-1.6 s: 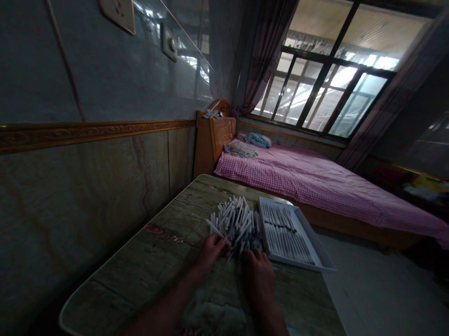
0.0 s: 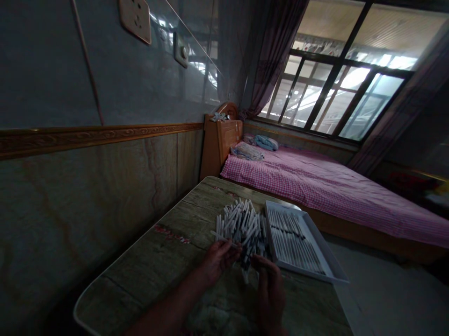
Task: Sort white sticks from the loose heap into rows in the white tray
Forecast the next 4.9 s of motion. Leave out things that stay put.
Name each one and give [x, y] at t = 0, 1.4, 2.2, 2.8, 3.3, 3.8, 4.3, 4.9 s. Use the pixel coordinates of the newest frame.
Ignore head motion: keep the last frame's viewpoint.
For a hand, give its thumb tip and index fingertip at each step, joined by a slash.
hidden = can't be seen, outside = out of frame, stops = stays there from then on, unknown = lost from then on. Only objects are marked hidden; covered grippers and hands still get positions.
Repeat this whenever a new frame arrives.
left hand: [234, 240]/[232, 244] [231, 239]/[229, 240] [241, 252]/[238, 251] stops
right hand: [263, 268]/[258, 260] [251, 269]/[246, 268] [252, 262]/[250, 258] [253, 262]/[249, 260] [252, 262]/[249, 260] [253, 262]/[249, 261] [249, 263]/[246, 255] [250, 261]/[247, 256]

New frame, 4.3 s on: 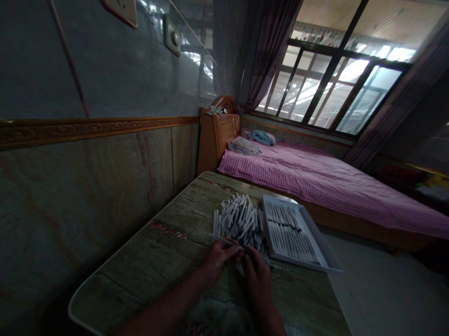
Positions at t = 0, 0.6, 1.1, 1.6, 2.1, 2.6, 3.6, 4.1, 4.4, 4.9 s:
left hand: [240, 247]/[236, 244] [239, 246]/[235, 244] [241, 248]/[236, 246] [245, 253]/[239, 254] [246, 256]/[240, 256] [246, 254]/[240, 257] [248, 256]/[242, 256] [247, 255]/[241, 254] [247, 256]/[241, 255] [247, 260]/[241, 258]
right hand: [246, 256]/[243, 248] [247, 254]/[244, 250] [247, 254]/[244, 251] [248, 265]/[243, 262] [250, 257]/[246, 266] [249, 263]/[243, 268] [248, 260]/[242, 271] [248, 257]/[242, 271] unknown

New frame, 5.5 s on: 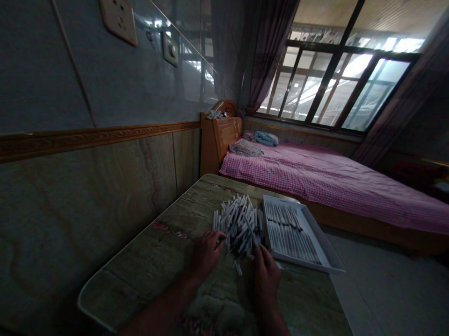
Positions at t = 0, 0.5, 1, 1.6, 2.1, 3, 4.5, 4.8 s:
white pen barrel stick: [251, 231] [246, 231] [245, 232] [229, 239] [229, 239] [231, 244] [303, 221] hidden
left hand: [223, 240]/[226, 240] [229, 253]/[235, 251] [238, 272]/[242, 269] [216, 223]/[213, 221] [214, 221]/[212, 224] [218, 226]/[216, 224] stops
right hand: [256, 248]/[254, 245] [253, 248]/[251, 243] [253, 248]/[251, 244] [243, 254]/[238, 254] [243, 255]/[240, 255] [241, 258]/[238, 263] [310, 227]/[306, 230] [307, 222]/[303, 221]

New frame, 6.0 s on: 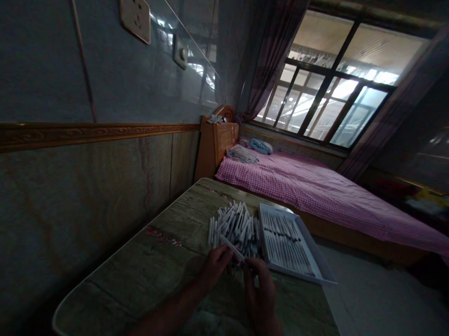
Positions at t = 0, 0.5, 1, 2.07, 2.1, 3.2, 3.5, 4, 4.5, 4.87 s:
white pen barrel stick: [232, 247] [206, 232] [211, 233] [220, 237] [221, 237] [224, 244] [224, 244] [225, 245] [225, 247] [226, 249]
left hand: [234, 250]/[237, 256] [215, 230]/[214, 234] [219, 232]/[218, 236] [224, 236]/[223, 237] [222, 235]/[221, 236] [233, 247]/[227, 244] [233, 248]/[227, 244] [234, 248]/[228, 245] [236, 250]/[230, 249] [240, 256]/[233, 254]
right hand: [248, 269]/[244, 263] [230, 263]/[224, 263] [233, 259]/[230, 262] [242, 262]/[238, 256] [241, 263]/[236, 258] [246, 256]/[243, 253] [245, 257]/[242, 253] [245, 258]/[241, 255] [244, 259]/[239, 258] [246, 267]/[239, 268]

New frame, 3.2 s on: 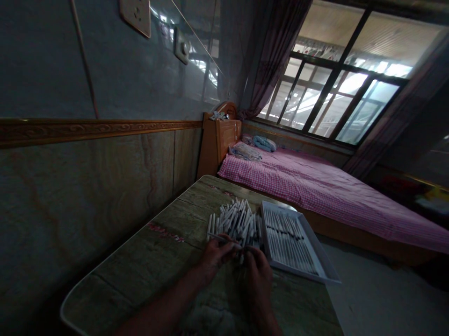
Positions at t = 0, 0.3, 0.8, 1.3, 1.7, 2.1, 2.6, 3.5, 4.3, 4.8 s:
white pen barrel stick: [226, 241] [226, 241] [227, 242] [227, 244] [228, 246] [230, 248] [230, 248] [229, 246] [268, 235] [264, 234]
left hand: [235, 244]/[229, 241] [235, 245]/[229, 241] [236, 245]/[230, 242] [238, 247]/[232, 246] [242, 253]/[235, 251] [243, 255]/[236, 252] [242, 253]/[235, 251] [239, 254]/[234, 253] [249, 233]/[252, 229] [252, 236]/[258, 233]
right hand: [248, 253]/[245, 250] [247, 254]/[244, 251] [247, 255]/[243, 252] [246, 256]/[241, 255] [248, 264]/[241, 265] [248, 263]/[242, 271] [246, 262]/[241, 271] [244, 261]/[239, 270] [270, 254]/[258, 250] [267, 253]/[255, 249]

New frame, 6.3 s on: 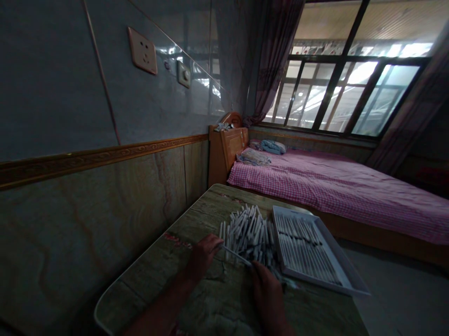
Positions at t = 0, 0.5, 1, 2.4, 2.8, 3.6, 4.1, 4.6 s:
white pen barrel stick: [236, 255] [238, 261] [239, 261] [314, 228] hidden hidden hidden hidden
white pen barrel stick: hidden hidden hidden hidden hidden hidden [211, 238] [222, 245]
left hand: [219, 247]/[225, 244] [221, 253]/[225, 254] [221, 251]/[228, 251] [215, 243]/[222, 234] [216, 242]/[219, 236] [217, 246]/[218, 244] [217, 241]/[215, 239] [228, 246]/[226, 246]
right hand: [253, 271]/[249, 264] [256, 274]/[249, 268] [255, 273]/[250, 279] [320, 233]/[317, 230] [254, 279]/[245, 275] [260, 288]/[247, 274] [260, 284]/[251, 281] [257, 280]/[251, 279]

